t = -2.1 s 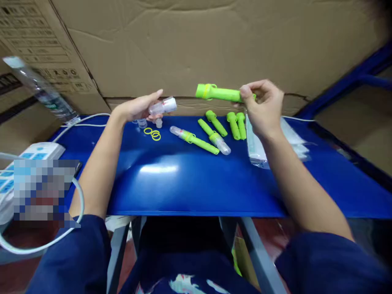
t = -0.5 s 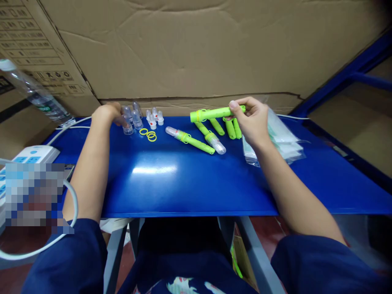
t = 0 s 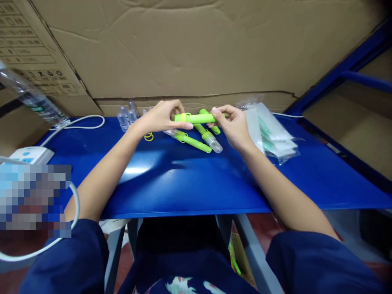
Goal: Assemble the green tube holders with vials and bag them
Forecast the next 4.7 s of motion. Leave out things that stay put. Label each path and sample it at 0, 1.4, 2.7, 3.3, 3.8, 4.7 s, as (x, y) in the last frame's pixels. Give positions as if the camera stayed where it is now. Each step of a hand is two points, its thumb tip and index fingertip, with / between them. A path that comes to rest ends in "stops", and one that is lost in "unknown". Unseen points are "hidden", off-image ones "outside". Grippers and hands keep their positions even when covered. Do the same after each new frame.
green tube holder: (196, 118) (198, 117) (220, 121) (223, 126) stops
green tube holder: (203, 132) (203, 132) (203, 132) (199, 107) (193, 111) (209, 106)
clear plastic cap: (216, 145) (216, 145) (216, 145) (213, 136) (161, 116) (154, 110)
small vial with white base: hidden hidden hidden hidden (168, 116) (161, 108)
yellow ring: (183, 118) (173, 106) (140, 133) stops
yellow ring: (208, 136) (208, 136) (208, 136) (196, 125) (183, 112) (192, 104)
left hand: (192, 126)/(183, 117) (170, 109)/(172, 110) (153, 131)/(154, 135) (176, 122)/(172, 133) (178, 112)/(167, 127) (163, 104)/(155, 121)
right hand: (209, 107)/(211, 115) (192, 123)/(207, 120) (217, 121)/(217, 120) (194, 113)/(200, 110) (213, 98)/(214, 112) (215, 104)/(221, 102)

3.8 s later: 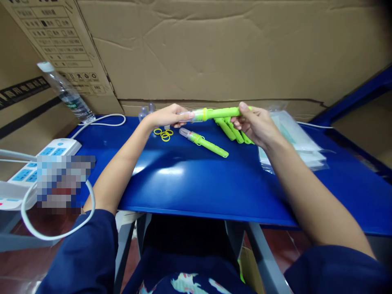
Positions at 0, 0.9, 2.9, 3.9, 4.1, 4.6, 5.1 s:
green tube holder: (219, 114) (233, 109) (219, 120) (211, 124) (210, 125) (232, 103) (221, 127)
clear plastic cap: (186, 117) (179, 111) (139, 117) stops
small vial with white base: (190, 117) (183, 109) (177, 119) stops
yellow ring: (205, 114) (214, 107) (202, 122) (192, 117) (194, 114) (162, 95) (160, 129)
left hand: (200, 114)/(186, 128) (186, 106)/(174, 122) unknown
right hand: (239, 102)/(236, 116) (240, 108)/(244, 106) (227, 120)/(230, 116) (216, 127)/(222, 128) (208, 132)/(217, 132) (238, 115)/(241, 113) (221, 133)/(225, 130)

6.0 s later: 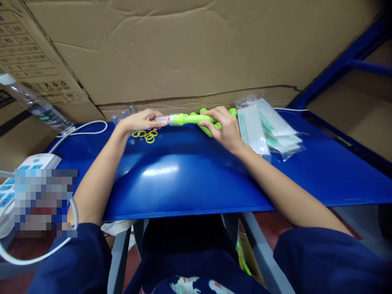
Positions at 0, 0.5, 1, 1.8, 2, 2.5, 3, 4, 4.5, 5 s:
green tube holder: (195, 119) (195, 114) (197, 118) (214, 103) (217, 104) (210, 112) (207, 114) (203, 118) stops
clear plastic cap: (163, 121) (163, 121) (168, 122) (170, 121) (163, 122) (156, 116) (127, 100) (133, 112) (135, 111) (136, 114)
small vial with white base: (168, 121) (167, 120) (172, 122) (176, 119) (169, 122) (160, 125) stops
yellow ring: (180, 119) (178, 117) (182, 120) (194, 113) (196, 115) (195, 123) (192, 125) (191, 129) stops
left hand: (169, 127)/(162, 130) (169, 121)/(161, 131) (170, 121)/(160, 132) (172, 119)/(168, 133) (168, 121)/(160, 127) (160, 119)/(156, 114) (129, 100)/(121, 91) (137, 112)/(136, 104) (139, 112)/(137, 105) (142, 112)/(139, 107)
right hand: (198, 121)/(198, 118) (208, 113)/(207, 110) (205, 115)/(209, 111) (227, 95)/(232, 92) (231, 93)/(235, 93) (220, 104)/(222, 100) (216, 106)/(219, 102) (210, 112)/(213, 106) (209, 112)/(212, 108) (212, 109)/(215, 108)

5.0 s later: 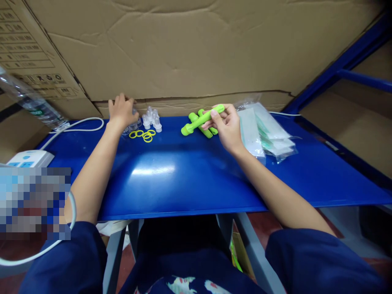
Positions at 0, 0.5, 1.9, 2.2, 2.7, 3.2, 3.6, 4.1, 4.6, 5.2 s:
green tube holder: (203, 128) (203, 128) (203, 128) (203, 128) (203, 128) (203, 128) (199, 123) (199, 118) stops
green tube holder: (203, 120) (199, 117) (224, 111) (224, 111) (195, 127) (192, 130) (192, 130) (192, 130) (186, 121) (190, 123)
yellow ring: (187, 129) (182, 118) (168, 103) (150, 111) (139, 128) (140, 133) hidden hidden hidden (165, 122)
left hand: (140, 110)/(137, 105) (190, 122)/(182, 124) (165, 103)/(169, 105) (149, 112)/(147, 115) (143, 128)/(140, 123) (147, 134)/(145, 130) (148, 134)/(145, 132) (149, 135)/(147, 135) (151, 138)/(149, 140) (166, 120)/(163, 124)
right hand: (211, 110)/(214, 110) (212, 106)/(215, 113) (215, 119)/(208, 111) (212, 112)/(212, 109) (197, 133)/(195, 129) (204, 132)/(205, 125) (194, 132)/(198, 126) (204, 128)/(203, 124) (175, 126)/(178, 120) (185, 123)/(186, 108)

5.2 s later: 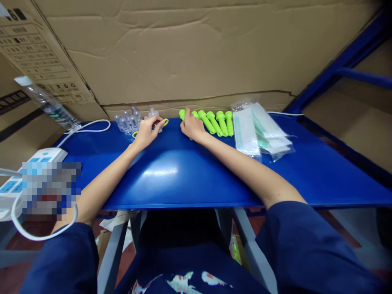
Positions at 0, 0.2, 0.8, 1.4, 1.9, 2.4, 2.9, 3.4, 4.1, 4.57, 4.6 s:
green tube holder: (185, 122) (186, 129) (188, 136) (190, 141) stops
yellow ring: (164, 123) (168, 114) (177, 116) (187, 121) (186, 120) (186, 120) (186, 122) stops
left hand: (165, 120)/(163, 124) (167, 108)/(167, 114) (179, 111)/(177, 115) (186, 119)/(186, 121) (184, 119)/(184, 121) (185, 121)/(186, 118) (187, 124)/(188, 118) (186, 124)/(186, 119) stops
right hand: (184, 123)/(186, 109) (181, 125)/(185, 113) (178, 128)/(181, 121) (181, 132)/(185, 120) (179, 130)/(183, 119) (179, 130)/(184, 121) (180, 132)/(183, 117) (179, 130)/(183, 121) (179, 130)/(186, 125) stops

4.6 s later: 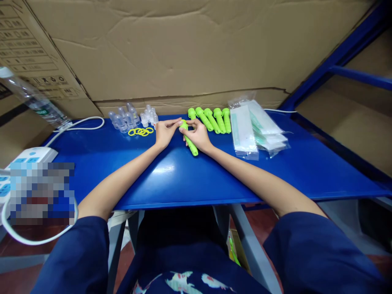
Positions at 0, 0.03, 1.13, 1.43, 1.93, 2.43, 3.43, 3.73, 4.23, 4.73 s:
left hand: (183, 121)/(183, 120) (183, 121)/(183, 120) (184, 119)/(182, 123) (182, 119)/(184, 119) (185, 125)/(191, 126) (182, 125)/(190, 128) (182, 121)/(179, 119) (184, 122)/(181, 123) stops

